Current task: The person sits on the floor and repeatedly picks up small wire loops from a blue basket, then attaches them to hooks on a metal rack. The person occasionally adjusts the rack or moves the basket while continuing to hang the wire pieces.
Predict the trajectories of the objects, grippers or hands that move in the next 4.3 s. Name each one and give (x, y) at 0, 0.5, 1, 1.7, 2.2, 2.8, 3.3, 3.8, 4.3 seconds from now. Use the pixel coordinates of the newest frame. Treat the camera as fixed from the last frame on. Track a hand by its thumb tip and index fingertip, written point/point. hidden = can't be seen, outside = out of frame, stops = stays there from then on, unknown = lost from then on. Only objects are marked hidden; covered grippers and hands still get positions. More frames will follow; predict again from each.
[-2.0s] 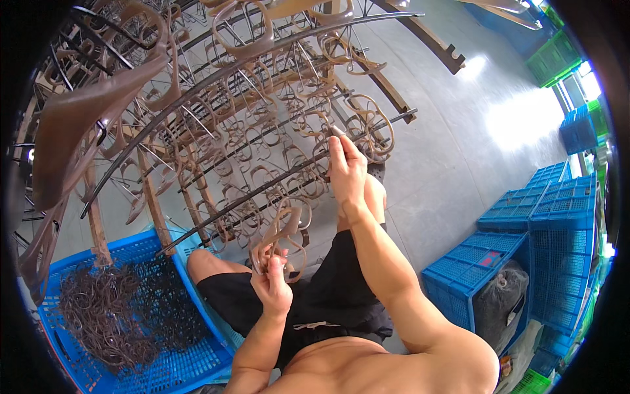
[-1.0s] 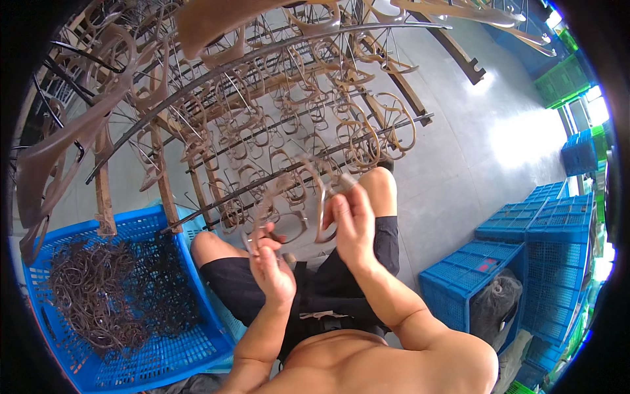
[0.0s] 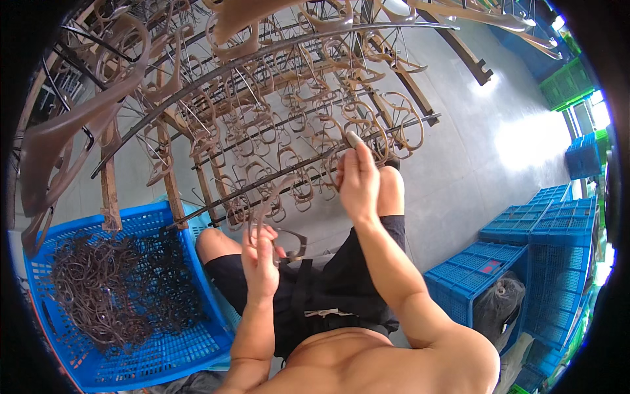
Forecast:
brown eyeglass frame: (345, 153) (327, 146) (323, 145) (322, 153) stops
brown eyeglass frame: (268, 219) (290, 224) (277, 249) (279, 199) (293, 167) (285, 161) (282, 164) (273, 175) (273, 175)
brown eyeglass frame: (270, 231) (281, 240) (276, 254) (271, 240) (238, 231) (241, 231) (237, 232) (239, 220) (215, 218)
brown eyeglass frame: (282, 243) (287, 250) (286, 257) (284, 247) (272, 251) (266, 256) (262, 257) (242, 243) (218, 240)
left hand: (261, 240)/(270, 238) (280, 244)/(284, 246) (273, 250)/(272, 245) (277, 244)/(274, 228) (257, 250)/(252, 237) (254, 253)/(253, 241) (251, 253)/(249, 241) (255, 240)/(230, 230) (219, 251)/(214, 239)
right hand: (345, 153)/(341, 143) (338, 140)/(331, 137) (323, 148)/(325, 137) (297, 215)/(301, 196) (294, 158)/(300, 150) (292, 159)/(289, 162) (281, 167)/(288, 152) (254, 246)/(257, 218) (233, 230)/(237, 207)

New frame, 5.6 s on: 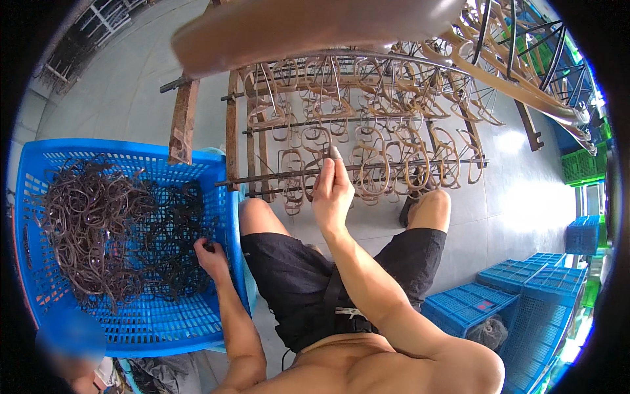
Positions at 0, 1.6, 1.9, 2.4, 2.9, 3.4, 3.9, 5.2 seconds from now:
brown eyeglass frame: hidden (284, 216) (279, 178) (279, 177) (276, 179) (276, 179) (290, 181) hidden
wooden rack with hook rods: (346, 108) (346, 108) (346, 108) (346, 108) (346, 108) (346, 108) (346, 108) (372, 54)
left hand: (211, 243)/(202, 237) (279, 235)/(272, 211) (260, 177)/(264, 178) (263, 179)/(263, 175) (255, 176)/(260, 179) (256, 174)/(260, 181) (205, 183)/(210, 182) (189, 143)/(179, 125)
right hand: (329, 162)/(324, 157) (295, 225)/(292, 208) (289, 175)/(292, 160) (287, 175)/(289, 160) (275, 179)/(282, 159) (276, 180)/(283, 160) (448, 222)/(444, 212) (533, 137)/(531, 129)

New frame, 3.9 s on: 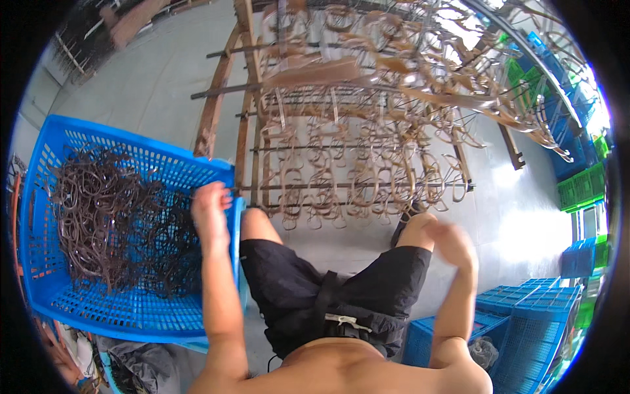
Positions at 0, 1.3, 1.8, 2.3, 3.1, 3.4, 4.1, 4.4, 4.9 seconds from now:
wooden rack with hook rods: (349, 123) (394, 87) (389, 81) (379, 43) (398, 59) (403, 40) (406, 80) (418, 68) (427, 66)
left hand: (216, 184)/(220, 185) (211, 144)/(204, 128) (226, 130)/(229, 131) (219, 49)/(207, 44) (442, 176)/(434, 167) (403, 71)/(406, 77) (290, 46)/(297, 52) stops
right hand: (434, 240)/(430, 231) (518, 159)/(516, 152) (513, 150)/(513, 143) (489, 116)/(488, 109) (421, 186)/(425, 172) (480, 194)/(481, 190) (524, 133)/(529, 134) (528, 143)/(528, 143) (521, 139)/(522, 138)

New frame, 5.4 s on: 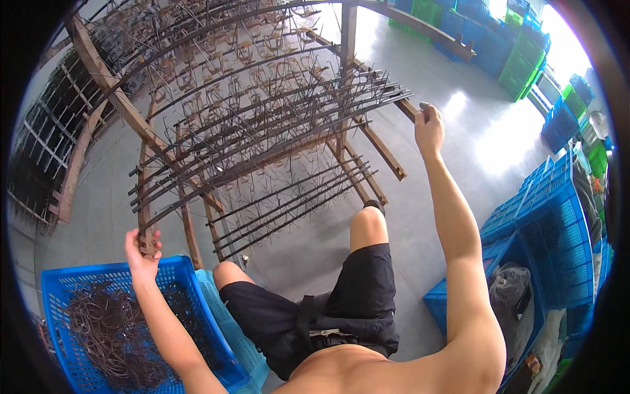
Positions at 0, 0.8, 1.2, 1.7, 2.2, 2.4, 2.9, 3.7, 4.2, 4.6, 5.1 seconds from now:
bundle of black hook rods: (271, 135) (263, 132) (259, 134) (261, 140) (272, 146) (274, 149) (271, 144) (303, 138) (421, 248) (439, 273) (407, 282)
left hand: (133, 230)/(148, 227) (135, 203)/(143, 188) (132, 204)/(142, 186) (122, 207)/(135, 186) (121, 215)/(130, 199) (130, 217)/(138, 204) (118, 223)/(128, 206) (109, 229)/(119, 213) (169, 155)/(201, 134) (450, 181)/(449, 183) (423, 213)/(418, 213)
right hand: (423, 111)/(425, 105) (400, 118)/(400, 89) (383, 114)/(367, 79) (394, 98)/(382, 85) (414, 107)/(405, 99) (398, 108)/(379, 87) (396, 104)/(387, 90) (425, 107)/(414, 90) (507, 285)/(518, 263) (439, 384)/(451, 377) (396, 370)/(398, 369)

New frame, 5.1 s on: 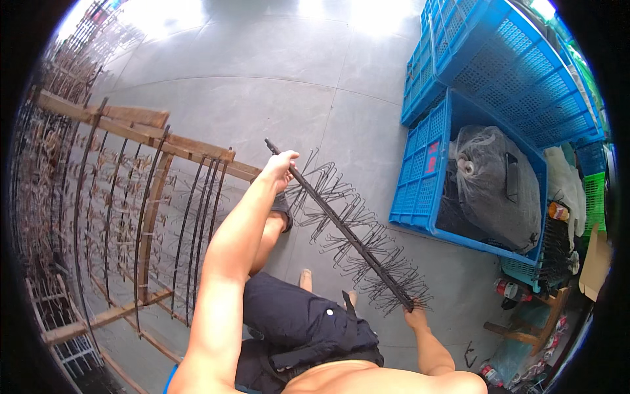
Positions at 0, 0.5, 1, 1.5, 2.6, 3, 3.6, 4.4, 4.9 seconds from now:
bundle of black hook rods: (343, 229) (346, 238) (342, 201) (326, 140) (340, 141) stops
single black hook rod: (146, 207) (146, 207) (146, 207) (146, 207) (196, 265) (225, 283) (247, 246) (241, 294) (241, 294)
left hand: (296, 153)/(293, 156) (325, 181)/(319, 186) (331, 161)/(333, 148) (297, 285)/(298, 268) (166, 360)/(162, 353) (203, 360)/(203, 356) (239, 380)/(241, 376) outside outside
right hand: (405, 307)/(407, 303) (387, 328)/(394, 325) (365, 293)/(371, 294) (349, 205)/(354, 206) (226, 154)/(224, 169) (243, 165)/(244, 181) (269, 159)/(273, 165) outside outside

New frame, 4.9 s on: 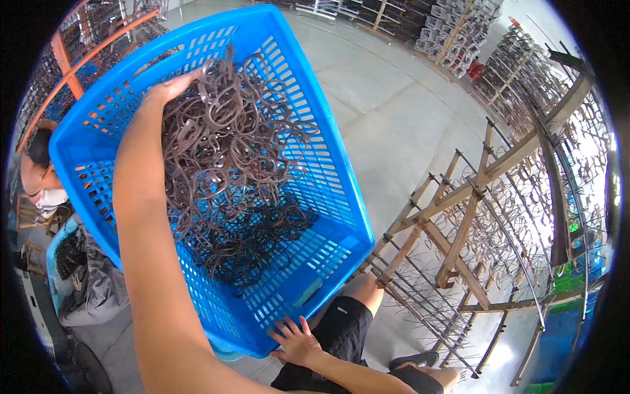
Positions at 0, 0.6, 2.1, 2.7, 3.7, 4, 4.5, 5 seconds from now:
large blue plastic basket: (217, 182) (227, 217) (323, 283) stops
pile of brown eyeglass frames: (226, 133) (245, 193) (318, 286) stops
brown eyeglass frame: hidden hidden (487, 393) (479, 372) (478, 370) (478, 367) (482, 376) (482, 376)
brown eyeglass frame: hidden hidden hidden (275, 246) (371, 354) (389, 367) (420, 385) (441, 370)
left hand: (205, 71)/(190, 68) (255, 197)/(236, 181) (285, 253)/(286, 236) (280, 228)/(279, 231) (368, 341)/(369, 335) (383, 359)/(383, 355) (415, 378)/(418, 375) (426, 388)/(432, 385)
right hand: (272, 355)/(271, 332) (275, 343)/(270, 327) outside (471, 379)/(473, 374) (471, 375)/(472, 370) (471, 374)/(472, 368) (470, 382)/(477, 382) outside/(440, 384)

